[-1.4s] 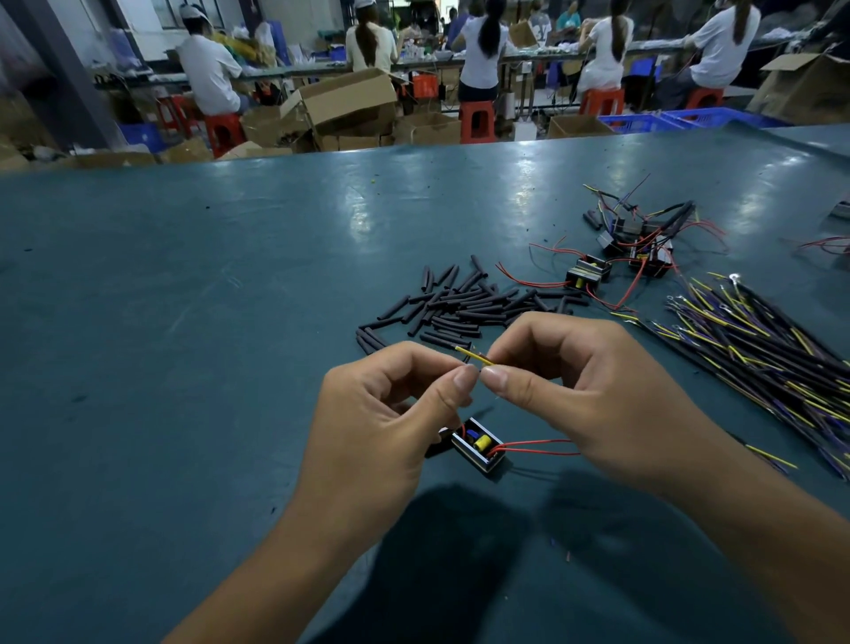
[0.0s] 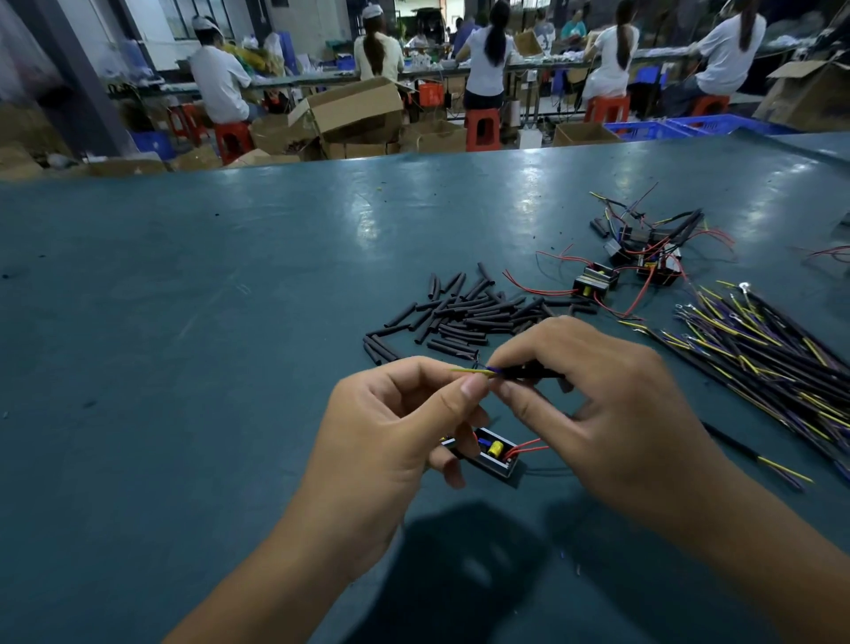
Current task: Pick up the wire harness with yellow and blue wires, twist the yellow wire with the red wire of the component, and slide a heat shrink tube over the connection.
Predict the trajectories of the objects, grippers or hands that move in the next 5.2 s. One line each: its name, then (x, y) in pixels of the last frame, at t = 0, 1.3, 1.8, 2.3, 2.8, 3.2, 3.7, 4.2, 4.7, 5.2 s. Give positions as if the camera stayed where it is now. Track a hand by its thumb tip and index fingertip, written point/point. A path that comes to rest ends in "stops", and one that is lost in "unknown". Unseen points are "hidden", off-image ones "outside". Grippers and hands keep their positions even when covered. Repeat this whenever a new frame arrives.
black wire harness with yellow and blue wires: (529, 372) (545, 386) (547, 377) (489, 368) (477, 369) (533, 377) (485, 366) (524, 344) (543, 382) (558, 370)
left hand: (491, 389)/(486, 402) (486, 413)/(483, 420) (480, 393)/(486, 395) (441, 371)/(451, 392) (431, 364)/(435, 382) (448, 390)/(460, 395) (449, 367)/(446, 379) (417, 344)/(412, 359) (458, 393)/(448, 395) (461, 409)/(456, 412)
right hand: (496, 383)/(492, 376) (504, 396)/(515, 401) (505, 380)/(520, 389) (487, 376)/(505, 397) (487, 376)/(501, 399) (486, 378)/(496, 385) (495, 373)/(512, 397) (520, 353)/(526, 346) (507, 388)/(513, 377) (513, 378)/(524, 385)

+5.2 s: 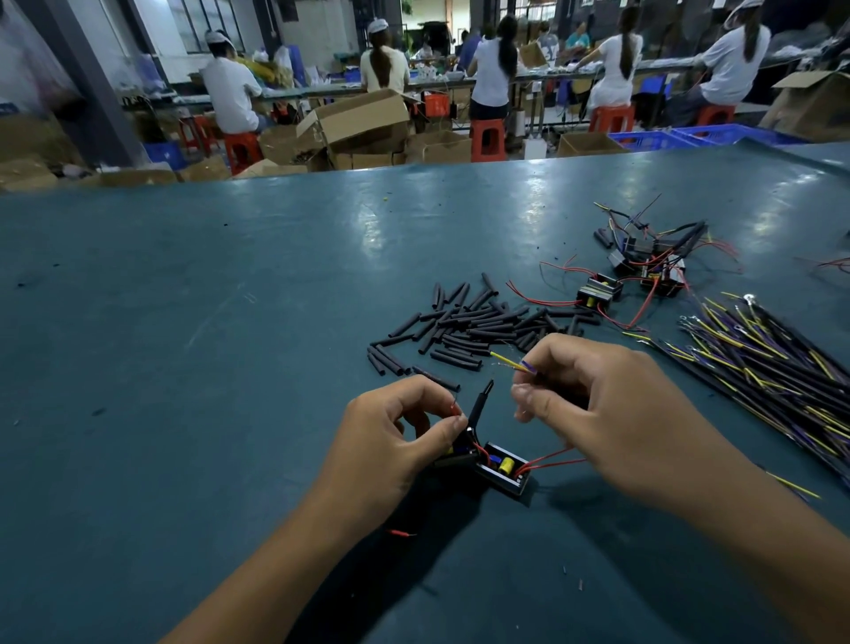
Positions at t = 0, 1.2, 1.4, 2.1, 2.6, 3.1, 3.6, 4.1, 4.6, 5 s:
black wire harness with yellow and blue wires: (558, 385) (501, 384) (496, 388) (574, 467) (590, 453) (483, 388) (485, 395) (496, 398) (522, 413) (491, 409)
left hand: (462, 421)/(458, 425) (459, 422)/(454, 427) (454, 417)/(448, 402) (494, 431)/(492, 414) (450, 405)/(445, 395) (451, 408)/(444, 406) (465, 411)/(461, 408) (475, 406)/(473, 409) (475, 420)/(481, 417) (477, 421)/(482, 416)
right hand: (513, 392)/(525, 399) (511, 382)/(512, 374) (506, 389)/(500, 391) (507, 383)/(486, 410) (514, 398)/(511, 390) (484, 401)/(488, 388) (480, 401)/(469, 380) (496, 398)/(493, 400) (483, 403)/(477, 407) (481, 404)/(477, 407)

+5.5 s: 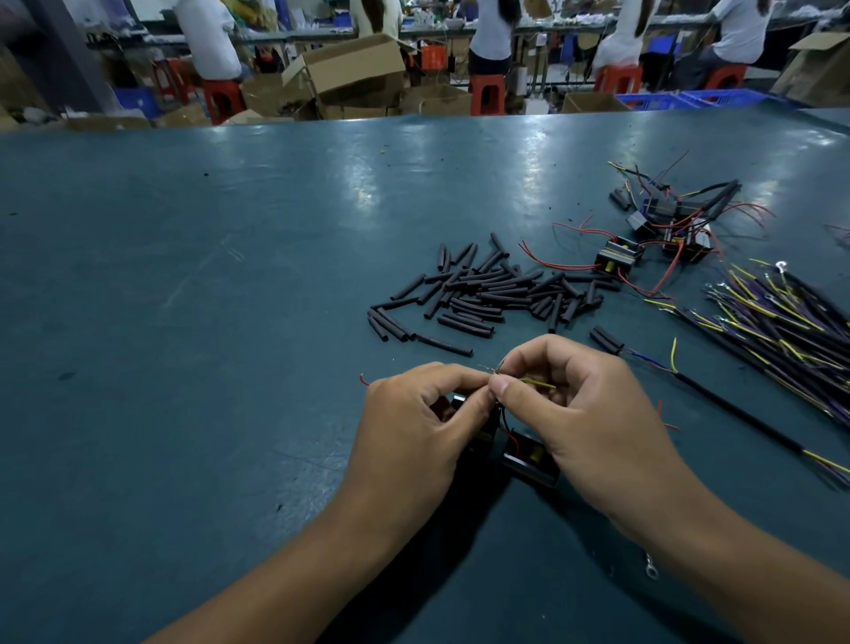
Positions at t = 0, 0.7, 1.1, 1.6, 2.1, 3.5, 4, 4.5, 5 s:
black wire harness with yellow and blue wires: (539, 385) (531, 399) (523, 412) (518, 409) (527, 403) (535, 402) stops
joined pair of black driver modules with red wires: (507, 446) (491, 436) (479, 432) (479, 432) (487, 435) (495, 442) stops
left hand: (491, 389)/(503, 386) (492, 370)/(477, 377) (474, 369)/(460, 403) (448, 384)/(455, 399) (475, 383)/(469, 376) (453, 381)/(462, 383) (475, 377)/(464, 413) (474, 396)/(470, 381) (477, 405)/(468, 389)
right hand: (490, 381)/(498, 383) (488, 393)/(488, 392) (475, 404)/(479, 403) (474, 405)/(480, 405) (484, 400)/(485, 398) (487, 394)/(493, 400) stops

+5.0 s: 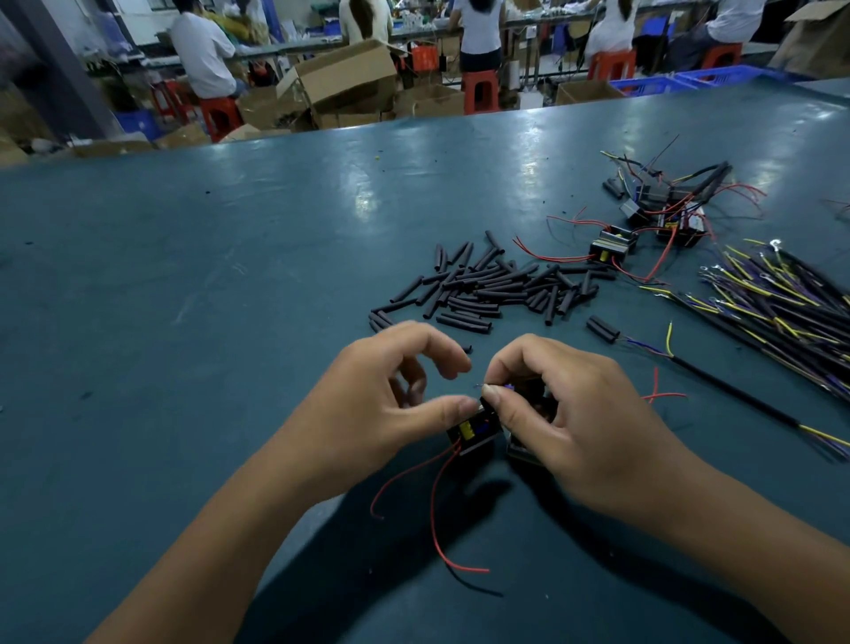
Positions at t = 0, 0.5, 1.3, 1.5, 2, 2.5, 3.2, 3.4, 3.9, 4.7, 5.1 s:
black wire harness with yellow and blue wires: (531, 396) (531, 396) (534, 393) (534, 395) (536, 396) (536, 394) (543, 381) (537, 391) (549, 378) (577, 381) (571, 378)
joined pair of black driver modules with red wires: (491, 434) (491, 436) (496, 440) (496, 441) (498, 442) (499, 441) (503, 445) (503, 448) stops
left hand: (473, 403)/(463, 389) (466, 373)/(451, 375) (464, 376)/(458, 374) (464, 372)/(455, 374) (474, 395)/(461, 383) (466, 376)/(454, 383) (493, 392)/(500, 374) (489, 396)/(490, 387) (496, 384)/(506, 381) stops
right hand: (485, 391)/(491, 396) (482, 391)/(488, 397) (485, 387)/(492, 395) (482, 390)/(488, 396) (485, 392)/(492, 398) (481, 388)/(491, 398) (505, 398)/(502, 402) (507, 386)/(506, 382) (510, 371)/(511, 385) (508, 374)/(512, 394) (507, 376)/(511, 395)

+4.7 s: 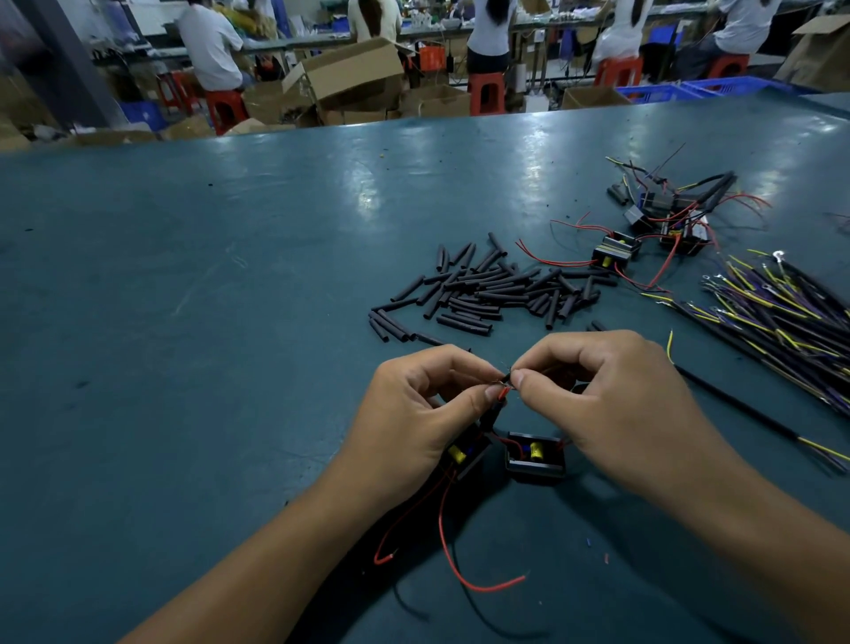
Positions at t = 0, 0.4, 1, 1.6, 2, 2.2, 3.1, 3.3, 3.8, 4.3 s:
black wire harness with yellow and blue wires: (579, 385) (573, 382) (567, 384) (547, 397) stops
joined pair of black driver modules with red wires: (505, 454) (502, 456) (500, 458) (499, 460) (497, 456) (497, 455) (490, 455) stops
left hand: (501, 388)/(504, 380) (496, 390)/(505, 384) (485, 372)/(499, 354) (485, 386)/(475, 410) (480, 403)/(485, 385) (490, 391)/(479, 389) (474, 387)/(473, 386) (482, 389)/(480, 394) (469, 389)/(476, 403) (477, 390)/(473, 388)
right hand: (509, 376)/(513, 396) (508, 377)/(512, 397) (503, 383)/(514, 399) (493, 403)/(498, 410) (499, 402)/(505, 413) stops

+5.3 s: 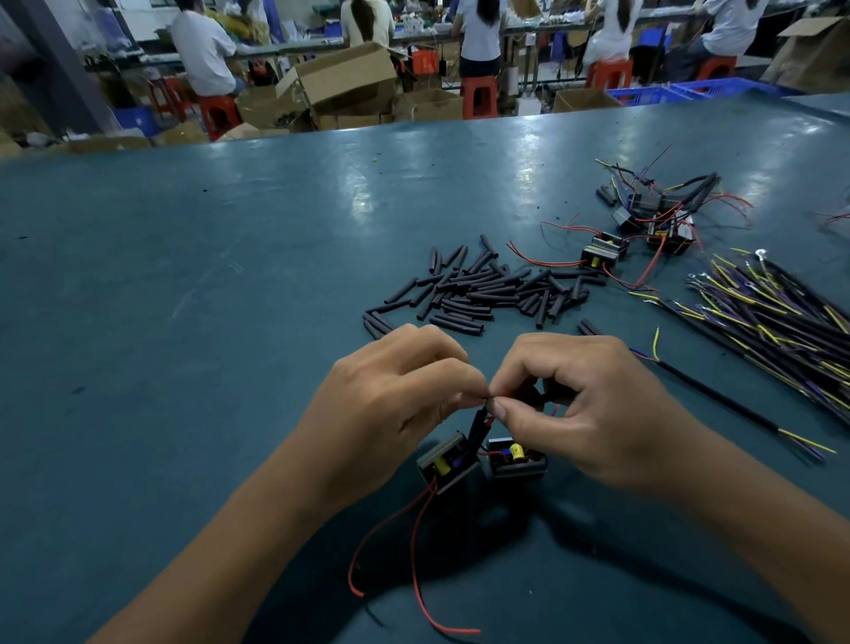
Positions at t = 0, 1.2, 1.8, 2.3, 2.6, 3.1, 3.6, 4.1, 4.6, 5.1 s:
black wire harness with yellow and blue wires: (547, 393) (549, 394) (548, 395) (542, 400) (535, 403) (537, 406) (537, 408) (532, 413) (528, 418) (517, 423)
joined pair of black driver modules with red wires: (481, 459) (482, 464) (483, 469) (479, 465) (481, 463) (478, 464) (473, 470) (471, 474) (468, 472) (462, 468)
left hand: (470, 378)/(471, 379) (473, 393)/(474, 391) (473, 384)/(468, 390) (475, 390)/(471, 404) (484, 389)/(463, 430) (471, 393)/(463, 427) (472, 399)/(460, 432) (473, 408)/(464, 427) (469, 422)/(457, 433) (462, 419)/(448, 437)
right hand: (491, 406)/(498, 413) (493, 407)/(500, 415) (489, 407)/(497, 418) (489, 412)/(496, 419) (484, 413)/(490, 419) (479, 416)/(476, 422) (477, 422)/(484, 429) (477, 427)/(480, 437) (475, 433)/(478, 442) (469, 437)/(479, 445)

